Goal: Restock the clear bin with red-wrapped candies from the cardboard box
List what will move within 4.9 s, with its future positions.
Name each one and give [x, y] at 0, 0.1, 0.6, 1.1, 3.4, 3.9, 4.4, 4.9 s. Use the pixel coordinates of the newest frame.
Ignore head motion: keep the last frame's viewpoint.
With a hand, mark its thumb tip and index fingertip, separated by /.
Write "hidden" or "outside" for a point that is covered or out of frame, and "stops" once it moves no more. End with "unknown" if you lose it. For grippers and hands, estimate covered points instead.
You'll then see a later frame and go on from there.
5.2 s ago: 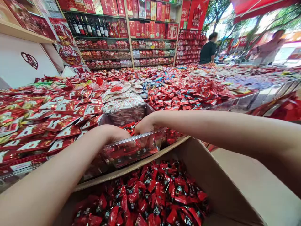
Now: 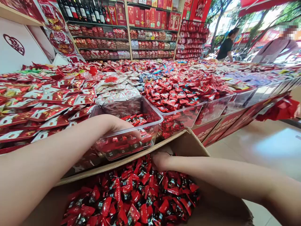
bunch of red-wrapped candies: hidden hidden [154, 166] [145, 112] hidden hidden hidden hidden
right hand: [154, 170]/[156, 167] [155, 170]/[156, 167] [161, 161]/[172, 158] [150, 110]/[158, 111] [147, 141]/[143, 137] [141, 142]/[141, 138] [144, 136]/[143, 139] [154, 151]/[145, 160]

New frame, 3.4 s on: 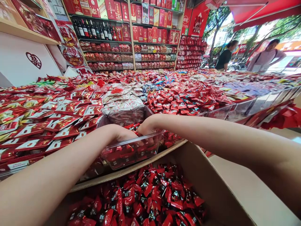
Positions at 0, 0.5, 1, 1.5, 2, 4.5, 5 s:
right hand: [151, 150]/[147, 146] [145, 151]/[145, 146] [148, 144]/[147, 148] [158, 160]/[150, 169] unknown

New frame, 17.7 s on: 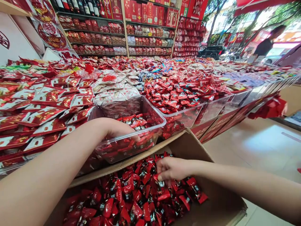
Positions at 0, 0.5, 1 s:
right hand: [160, 183]/[164, 179] [156, 177]/[158, 176] [138, 115]/[135, 116]

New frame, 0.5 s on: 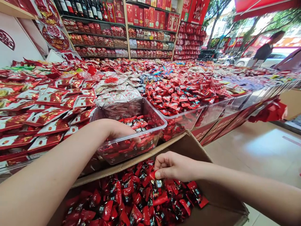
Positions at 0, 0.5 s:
right hand: [157, 178]/[159, 177] [140, 116]/[136, 117]

